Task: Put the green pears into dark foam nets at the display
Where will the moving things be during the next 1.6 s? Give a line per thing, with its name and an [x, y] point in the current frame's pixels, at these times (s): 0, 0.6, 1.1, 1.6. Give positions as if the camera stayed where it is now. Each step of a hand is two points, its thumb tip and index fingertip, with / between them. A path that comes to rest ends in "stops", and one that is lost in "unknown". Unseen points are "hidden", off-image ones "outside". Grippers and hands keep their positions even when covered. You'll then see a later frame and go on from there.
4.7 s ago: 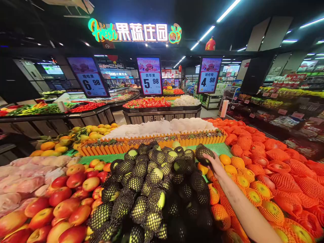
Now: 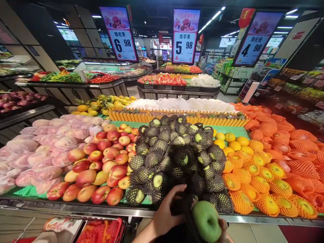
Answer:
green pear: [207, 221] [232, 208] [232, 198] [207, 180]
dark foam net: [183, 208] [198, 205] [201, 195] [219, 217]
left hand: [189, 220]/[187, 195] [181, 190]/[181, 188] [189, 189]/[192, 186] [222, 211]/[221, 220]
right hand: [222, 220]/[199, 215] [249, 208]/[220, 201] [248, 196]/[219, 189] [209, 191]/[203, 171]

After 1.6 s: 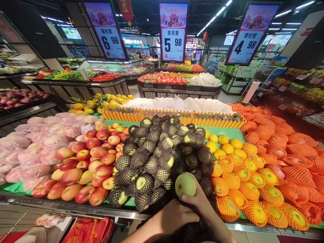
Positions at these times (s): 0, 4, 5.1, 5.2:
dark foam net: [192, 226] [186, 189] [181, 205] [178, 207]
left hand: [195, 220]/[195, 229] [174, 190]/[180, 178] [176, 188]/[175, 199] [174, 187]/[170, 197]
right hand: [183, 198]/[185, 175] [191, 174]/[189, 178] unknown

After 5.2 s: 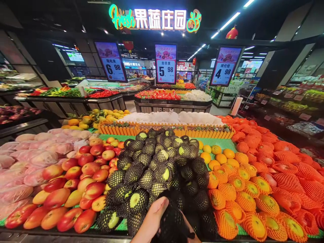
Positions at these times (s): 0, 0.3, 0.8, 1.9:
dark foam net: [173, 221] [171, 218] [172, 220] [182, 225]
left hand: [169, 198]/[166, 211] [171, 208]/[166, 215] [169, 207]/[168, 209] [182, 220]/[180, 206]
right hand: outside/[170, 214] [183, 236]/[173, 214] [178, 242]/[171, 207] [186, 201]/[184, 201]

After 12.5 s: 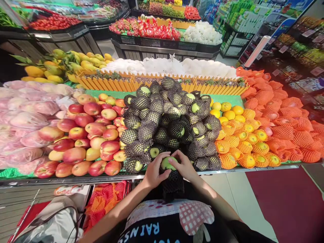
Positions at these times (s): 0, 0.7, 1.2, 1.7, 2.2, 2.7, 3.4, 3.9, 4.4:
green pear: [169, 165] [186, 168] [190, 178] [183, 171] [182, 165] [184, 165] [196, 161] [197, 164] [216, 162]
dark foam net: [173, 182] [190, 179] [189, 178] [183, 172] [182, 166] [182, 166] [196, 161] [194, 164] [214, 162]
left hand: [171, 169]/[171, 157] [187, 169]/[188, 161] [176, 169]/[181, 166] [172, 162]/[174, 159] [176, 157]/[179, 153] unknown
right hand: [168, 159]/[172, 160] [193, 169]/[196, 169] [203, 180]/[195, 174] [194, 168]/[193, 165] [194, 175]/[191, 173] [190, 171]/[185, 165] [196, 168]/[201, 158] [198, 175]/[201, 161] [217, 174]/[220, 151]

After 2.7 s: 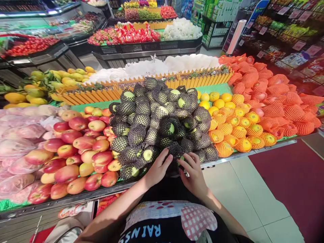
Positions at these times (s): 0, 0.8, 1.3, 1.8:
green pear: [175, 161] [189, 154] [189, 158] [207, 151]
dark foam net: [174, 163] [188, 155] [187, 158] [205, 152]
right hand: [183, 166]/[176, 161] [190, 161]/[193, 150] [193, 168]/[194, 154] [210, 164]/[210, 140]

